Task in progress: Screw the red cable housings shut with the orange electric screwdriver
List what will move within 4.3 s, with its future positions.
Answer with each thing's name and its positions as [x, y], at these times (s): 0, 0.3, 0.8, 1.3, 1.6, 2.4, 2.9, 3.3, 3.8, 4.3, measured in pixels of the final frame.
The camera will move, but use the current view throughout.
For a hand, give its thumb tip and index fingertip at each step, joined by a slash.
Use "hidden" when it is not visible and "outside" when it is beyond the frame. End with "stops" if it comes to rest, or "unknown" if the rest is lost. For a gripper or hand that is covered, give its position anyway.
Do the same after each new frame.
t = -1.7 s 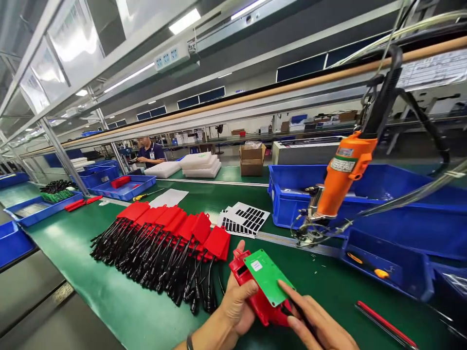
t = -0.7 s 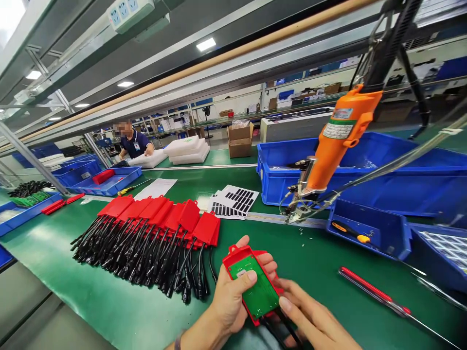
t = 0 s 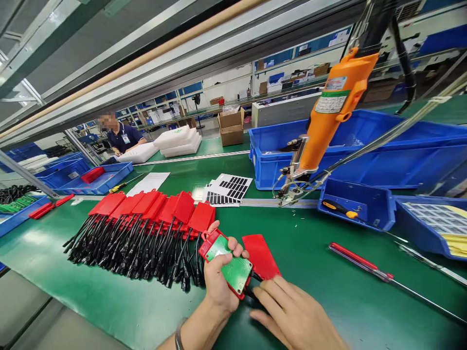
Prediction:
red housing with black cables: [223, 261] [225, 264] [227, 269] [230, 268] [233, 272] [255, 261] [253, 258] [256, 264] [231, 242] [239, 245]
green circuit board: [229, 264] [230, 266] [232, 273] [235, 270] [238, 274] [256, 264] [254, 260] [257, 266] [232, 243] [240, 248]
flat red housing lid: [260, 257] [260, 257] [260, 257] [260, 257] [260, 257] hidden hidden hidden [257, 251] [271, 233]
left hand: [232, 254]/[212, 222] [231, 257]/[212, 226] [233, 262]/[212, 230] [233, 257]/[220, 225] [236, 261]/[223, 228] [265, 265]/[260, 249] [268, 267]/[266, 261] [272, 271]/[268, 265] [237, 240]/[238, 235] [243, 243]/[245, 236]
right hand: [257, 304]/[258, 299] [258, 299]/[253, 303] [263, 310]/[254, 304] [266, 287]/[273, 298] [264, 289]/[269, 306] [269, 275]/[269, 283] [269, 281]/[268, 280] [268, 275]/[267, 282] [256, 259]/[263, 240] [285, 245]/[283, 253]

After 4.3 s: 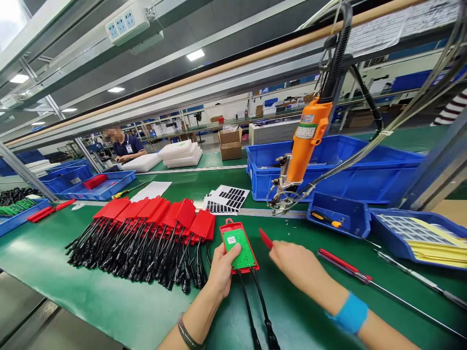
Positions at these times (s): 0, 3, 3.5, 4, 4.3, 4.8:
red housing with black cables: [238, 247] hidden hidden [253, 266] [256, 268] [256, 274]

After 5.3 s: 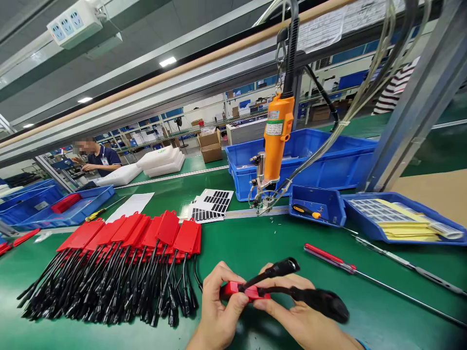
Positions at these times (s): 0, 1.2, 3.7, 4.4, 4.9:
red housing with black cables: [244, 292] [244, 259] [244, 251] [258, 247] [266, 238]
small blue bin: [317, 206] [317, 206] [317, 206] [328, 212] [322, 191]
left hand: [242, 293]/[242, 288] [259, 282]/[248, 270] [256, 279]/[242, 246] [256, 263]/[254, 243] [260, 252]/[265, 239]
right hand: [254, 296]/[254, 296] [280, 264]/[269, 263] unknown

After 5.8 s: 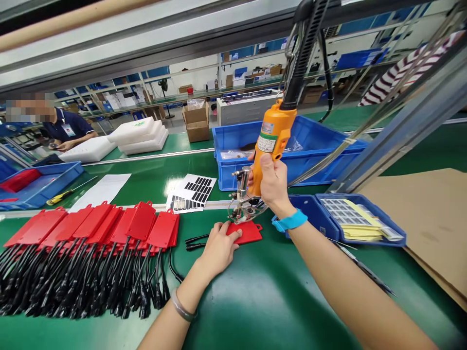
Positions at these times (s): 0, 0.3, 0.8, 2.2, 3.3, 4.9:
orange electric screwdriver: [269, 149] [267, 154] [326, 124] [255, 148] [317, 126] [340, 165]
red housing with black cables: [243, 233] [243, 233] [241, 233] [245, 235] [240, 232] [222, 204]
left hand: [235, 243]/[241, 232] [235, 244]/[240, 232] [238, 245]/[241, 231] [239, 246]/[243, 230] [240, 247]/[234, 230] [181, 224]/[176, 206]
right hand: [265, 153]/[252, 161] [262, 160]/[251, 169] [324, 143]/[283, 147] [248, 158]/[235, 159] [306, 150]/[266, 148] [338, 160]/[306, 152]

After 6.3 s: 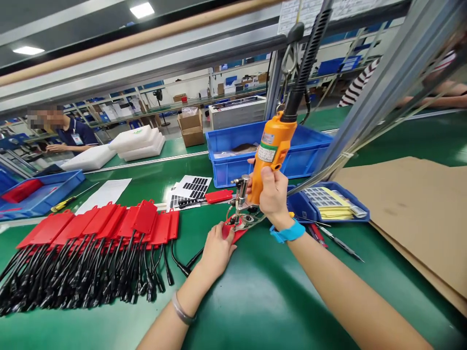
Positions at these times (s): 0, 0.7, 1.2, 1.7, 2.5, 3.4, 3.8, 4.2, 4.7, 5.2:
orange electric screwdriver: [269, 159] [283, 146] [255, 151] [250, 154] [251, 132] [226, 163] [261, 132] [295, 114] [263, 164] [265, 176]
right hand: [265, 165]/[249, 164] [274, 155]/[255, 154] [250, 156]/[239, 156] [245, 160]/[236, 164] [245, 145]/[232, 146] [221, 170]/[216, 173] [249, 152]/[235, 150] [288, 137]/[258, 137] [256, 177]/[241, 175] [259, 190]/[243, 185]

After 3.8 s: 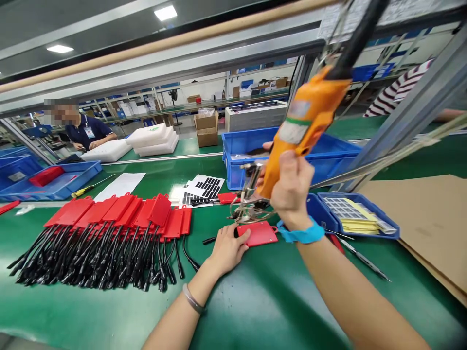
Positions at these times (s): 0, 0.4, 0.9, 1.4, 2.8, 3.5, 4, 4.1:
orange electric screwdriver: [298, 134] [343, 117] [294, 167] [295, 179] [353, 159] [317, 166] [311, 175] [308, 176]
red housing with black cables: [256, 233] [248, 225] [245, 228] hidden [236, 193] stops
red housing with black cables: [160, 210] [160, 210] [160, 210] [160, 210] [165, 206] [258, 241] [251, 238] [251, 238]
right hand: [285, 153]/[265, 151] [334, 139]/[294, 139] [287, 179]/[266, 176] [288, 192]/[269, 187] [344, 162]/[312, 162] [314, 171]/[289, 168] [304, 183]/[283, 183] [302, 184]/[282, 184]

